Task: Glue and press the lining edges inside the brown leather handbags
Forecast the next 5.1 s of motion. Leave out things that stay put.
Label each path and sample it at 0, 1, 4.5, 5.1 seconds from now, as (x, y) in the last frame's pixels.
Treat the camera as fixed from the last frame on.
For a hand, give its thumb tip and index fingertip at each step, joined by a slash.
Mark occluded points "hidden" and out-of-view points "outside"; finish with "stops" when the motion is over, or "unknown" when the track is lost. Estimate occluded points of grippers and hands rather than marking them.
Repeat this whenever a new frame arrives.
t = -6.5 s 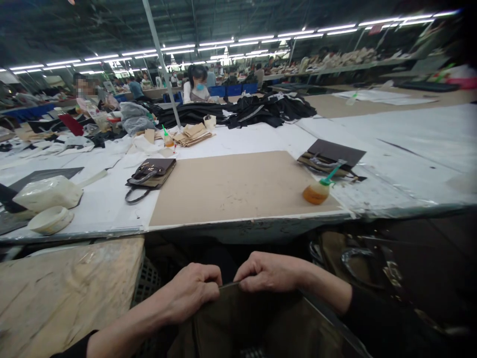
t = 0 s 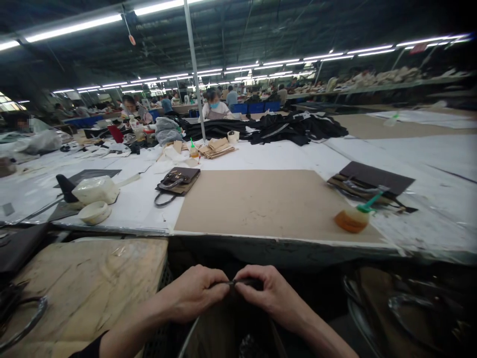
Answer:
brown leather handbag with olive lining: (235, 323) (232, 343) (249, 325) (247, 330)
left hand: (228, 290)/(228, 303) (222, 313)/(221, 330) unknown
right hand: (238, 285)/(233, 289) (231, 303)/(225, 305) (255, 290)/(250, 289) (264, 299)/(250, 288)

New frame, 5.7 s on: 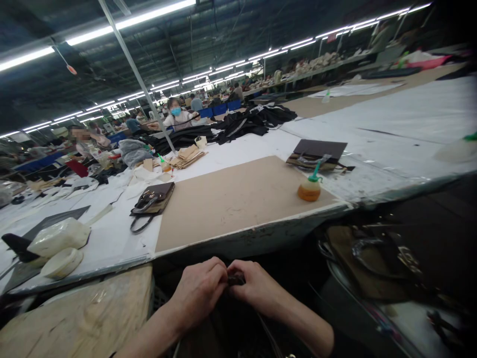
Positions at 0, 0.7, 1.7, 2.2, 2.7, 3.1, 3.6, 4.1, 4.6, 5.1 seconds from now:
brown leather handbag with olive lining: (227, 324) (227, 324) (232, 328) (224, 327) (225, 329) (228, 330) (232, 321) (237, 323) (237, 324) (246, 328)
left hand: (222, 282)/(225, 285) (218, 280)/(224, 282) (214, 284)/(221, 285) (218, 284)/(220, 282) (217, 287)/(225, 288) (217, 287)/(220, 292) (219, 282)/(224, 283) (223, 285)/(228, 282) (233, 293)/(231, 288) (237, 286)/(239, 287)
right hand: (234, 292)/(225, 282) (233, 287)/(224, 282) (232, 286)/(222, 285) (231, 289)/(227, 285) (230, 288)/(226, 291) (229, 285)/(226, 292) (239, 286)/(231, 286) (240, 280)/(238, 289) (236, 284)/(238, 292) (242, 278)/(237, 279)

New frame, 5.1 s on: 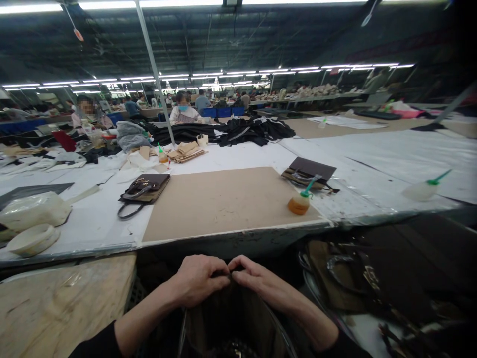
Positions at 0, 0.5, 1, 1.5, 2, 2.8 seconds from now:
brown leather handbag with olive lining: (233, 320) (237, 331) (236, 334) (251, 345) (258, 337) (255, 331)
left hand: (227, 281)/(228, 282) (227, 270)/(224, 276) (228, 272)/(226, 275) (258, 294)/(262, 290) (282, 316)/(284, 312) (262, 303)/(274, 309)
right hand: (234, 274)/(228, 274) (253, 259)/(240, 283) (279, 337)/(271, 318) (287, 340)/(274, 326) (294, 330)/(284, 337) (282, 318)/(278, 328)

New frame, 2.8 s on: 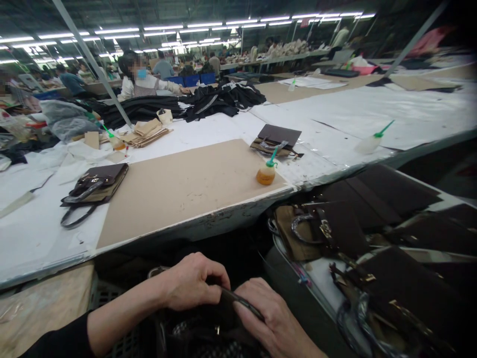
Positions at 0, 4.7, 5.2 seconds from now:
brown leather handbag with looped handles: (95, 186) hidden (202, 309)
right hand: (238, 303)/(235, 313) (244, 266)/(240, 244) (205, 290)/(197, 281)

